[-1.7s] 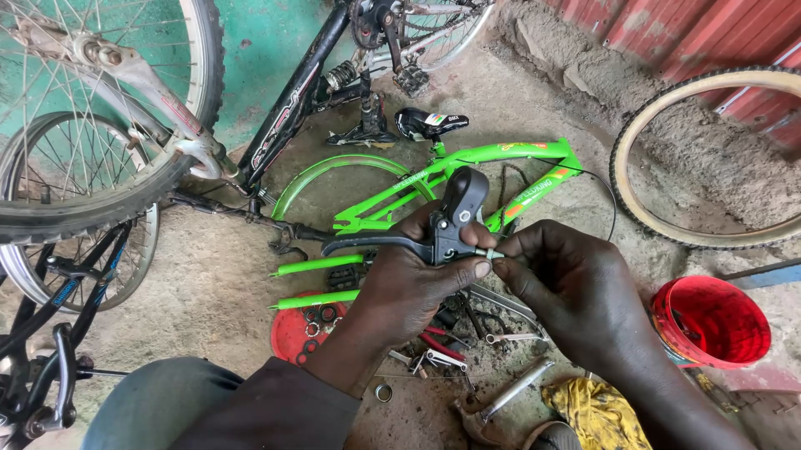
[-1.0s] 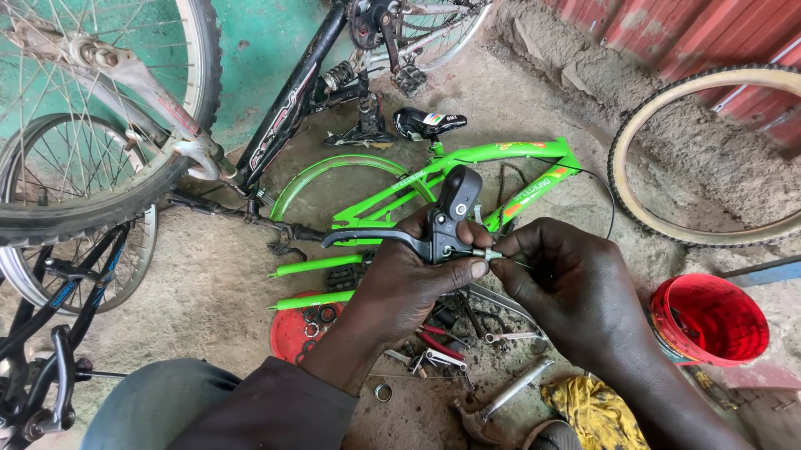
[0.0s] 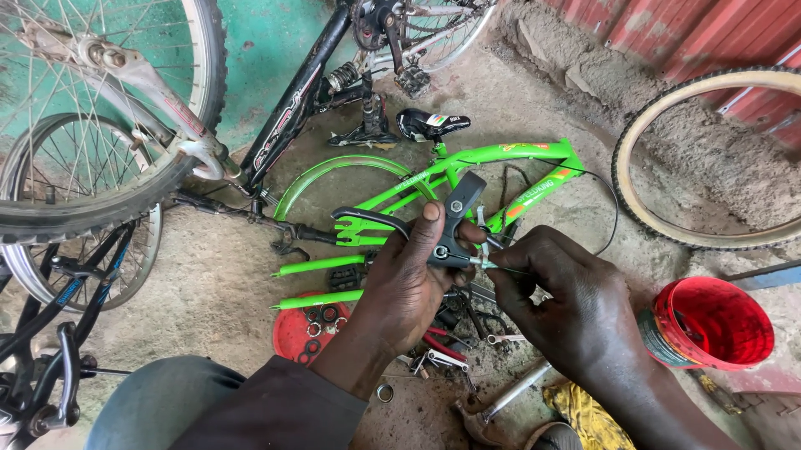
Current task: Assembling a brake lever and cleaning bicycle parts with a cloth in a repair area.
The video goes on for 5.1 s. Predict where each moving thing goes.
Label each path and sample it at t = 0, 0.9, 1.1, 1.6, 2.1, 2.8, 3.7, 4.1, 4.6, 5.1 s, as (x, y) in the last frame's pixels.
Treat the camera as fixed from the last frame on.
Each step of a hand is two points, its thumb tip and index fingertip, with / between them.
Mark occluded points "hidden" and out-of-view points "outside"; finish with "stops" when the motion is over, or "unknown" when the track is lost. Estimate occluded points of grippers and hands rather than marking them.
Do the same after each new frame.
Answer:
black brake lever: (451, 230) (448, 229) (450, 229) (451, 230) (450, 229) (444, 237) (432, 252) (428, 251) (426, 237) (445, 217)
brake cable with silver adjuster: (489, 265) (485, 264) (483, 264) (486, 267) (490, 256) (481, 274) (485, 286) (483, 284) (490, 277) (503, 259)
left hand: (428, 209)/(465, 208) (422, 209)/(464, 203) (434, 214)/(448, 220) (433, 215)/(443, 223) (414, 215)/(454, 204) (338, 199)/(454, 162) (375, 175)/(423, 187) (364, 176)/(447, 166) (374, 179)/(437, 170) (427, 225)/(418, 173)
right hand: (500, 283)/(507, 276) (503, 282)/(502, 273) (505, 278)/(502, 272) (494, 278)/(498, 263) (508, 274)/(503, 261) (494, 293)/(501, 293) (501, 298)/(500, 294) (499, 302)/(501, 290) (506, 295)/(504, 281) (518, 280)/(519, 272)

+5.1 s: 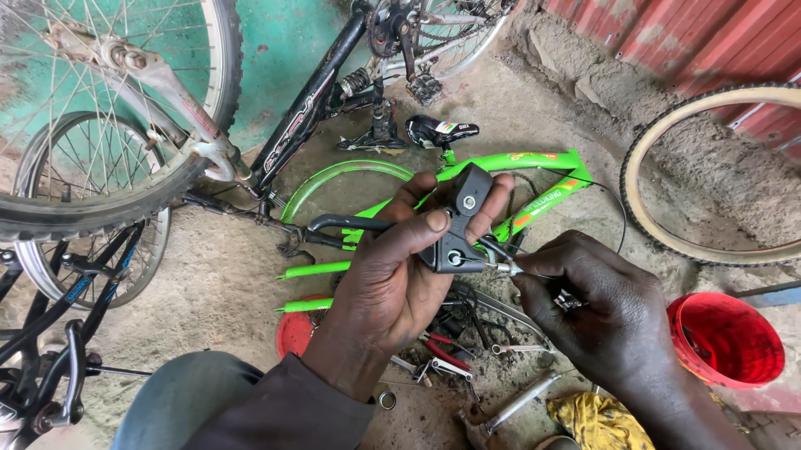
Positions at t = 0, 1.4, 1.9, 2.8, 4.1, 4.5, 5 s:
black brake lever: (456, 225) (471, 228) (468, 228) (463, 220) (487, 219) (460, 222) (469, 233)
brake cable with silver adjuster: (511, 267) (510, 266) (511, 267) (515, 266) (526, 293) (506, 273) (526, 274)
left hand: (438, 232)/(430, 181) (465, 235)/(470, 199) (449, 226)/(452, 214) (454, 254)/(442, 225) (466, 254)/(494, 230) (446, 247)/(461, 225) (464, 259)/(461, 235)
right hand: (526, 290)/(527, 281) (529, 285)/(522, 271) (532, 286)/(526, 272) (533, 281)/(531, 272) (536, 308)/(553, 301) (514, 297)/(514, 282) (506, 273)/(499, 292)

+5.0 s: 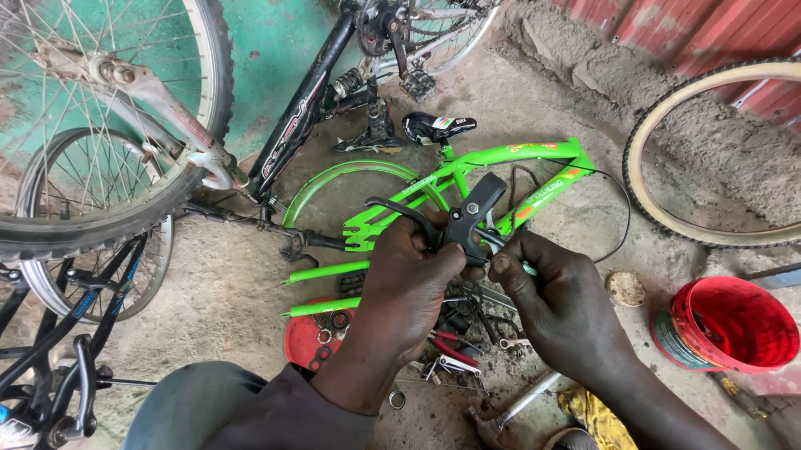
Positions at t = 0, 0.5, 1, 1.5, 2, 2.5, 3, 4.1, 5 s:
brake cable with silver adjuster: (521, 265) (526, 262) (504, 262) (501, 259) (503, 259) (504, 262) (505, 260) (502, 261) (506, 254)
left hand: (458, 254)/(454, 229) (449, 244)/(442, 211) (441, 244)/(431, 213) (454, 252)/(443, 220) (455, 250)/(443, 221) (460, 252)/(449, 224) (455, 245)/(443, 222) (462, 251)/(454, 227) (465, 245)/(452, 222)
right hand: (501, 265)/(495, 284) (507, 263)/(502, 278) (510, 284)/(507, 267) (511, 276)/(513, 263) (503, 287)/(510, 248) (515, 272)/(521, 281) (512, 284)/(516, 255) (517, 272)/(524, 280) (518, 274)/(522, 272)

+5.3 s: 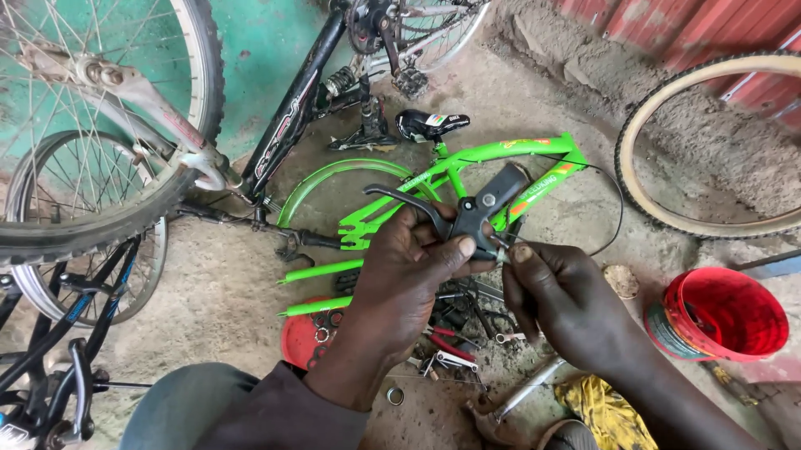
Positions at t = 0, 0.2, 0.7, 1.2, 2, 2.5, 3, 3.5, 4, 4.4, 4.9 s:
black brake lever: (473, 219) (462, 216) (470, 213) (468, 203) (467, 188) (466, 187) (469, 191) (482, 189) (467, 187) (450, 175) (411, 171)
brake cable with silver adjuster: (502, 255) (497, 252) (503, 245) (496, 238) (494, 225) (493, 226) (497, 233) (511, 227) (510, 233) (496, 223) (421, 217)
left hand: (465, 247)/(453, 220) (456, 241)/(443, 223) (464, 238)/(454, 219) (461, 226)/(447, 210) (461, 207)/(448, 195) (458, 206)/(443, 195) (468, 214)/(452, 191) (481, 216)/(462, 185) (464, 209)/(451, 165) (442, 199)/(432, 162) (392, 184)/(399, 154)
right hand: (520, 249)/(520, 313) (502, 274)/(509, 252) (512, 264)/(516, 252) (507, 234)/(508, 255) (506, 232)/(500, 231) (498, 234)/(500, 233) (506, 234)/(497, 263) (530, 228)/(515, 261) (514, 251)/(514, 256) (526, 246)/(522, 257) (499, 271)/(511, 262)

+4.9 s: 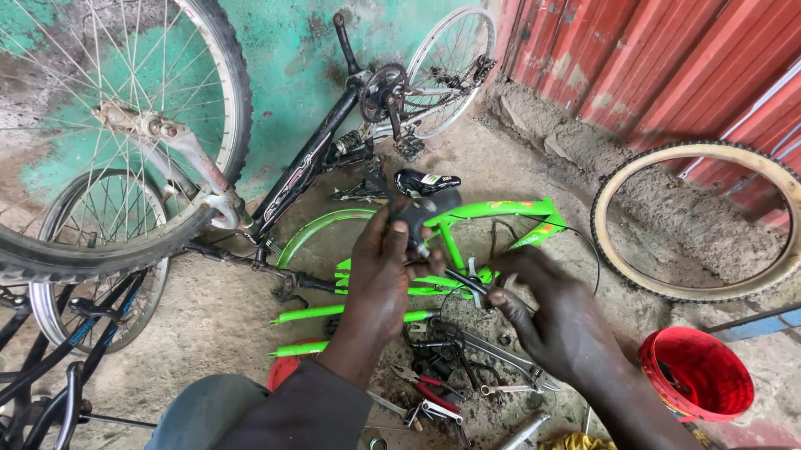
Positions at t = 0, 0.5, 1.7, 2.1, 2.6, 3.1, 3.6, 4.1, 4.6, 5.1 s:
black brake lever: (419, 215) (471, 281) (497, 241) (500, 229) (495, 231) (484, 259) (478, 266) (481, 265) (486, 254) (502, 249)
brake cable with silver adjuster: (425, 252) (447, 300) (454, 253) (464, 253) (456, 248) (450, 256) (452, 261) (451, 258) (449, 257) (461, 262)
left hand: (404, 224)/(410, 202) (483, 301)/(472, 263) (449, 262)/(448, 268) (454, 264)/(420, 288) (444, 267)/(456, 268) (443, 269)/(438, 280) (444, 270)/(444, 280) (445, 266)/(440, 282) (443, 266)/(433, 286) (448, 268)/(422, 291)
right hand: (488, 294)/(498, 290) (481, 309)/(482, 247) (496, 297)/(523, 267) (515, 278)/(535, 275) (499, 285)/(518, 272) (467, 313)/(520, 238) (460, 310)/(514, 240) (457, 308)/(515, 242) (478, 308)/(527, 245) (491, 289)/(565, 239)

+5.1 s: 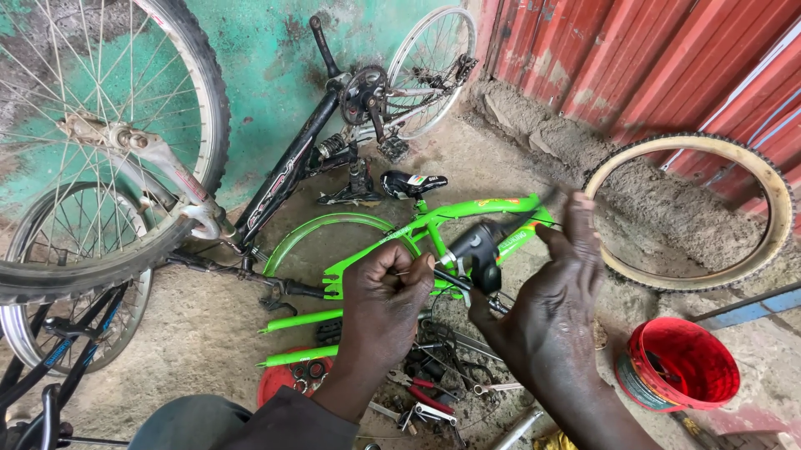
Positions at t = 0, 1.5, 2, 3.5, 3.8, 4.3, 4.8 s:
black brake lever: (483, 245) hidden hidden (494, 243) (487, 242) (516, 240) (404, 236)
brake cable with silver adjuster: (443, 260) (412, 325) (443, 221) (495, 381) (483, 393) (492, 384) (509, 342)
left hand: (430, 266)/(404, 291) (407, 246)/(428, 245) (300, 216)/(299, 209) (510, 325)/(504, 340) (486, 238)/(483, 244) (511, 257)/(516, 251) (404, 241)/(410, 240)
right hand: (475, 286)/(544, 232) (458, 288)/(428, 288) (606, 223)/(583, 242) (520, 248)/(520, 259) (522, 249)/(508, 245) (521, 254)/(517, 257) (550, 358)/(567, 331)

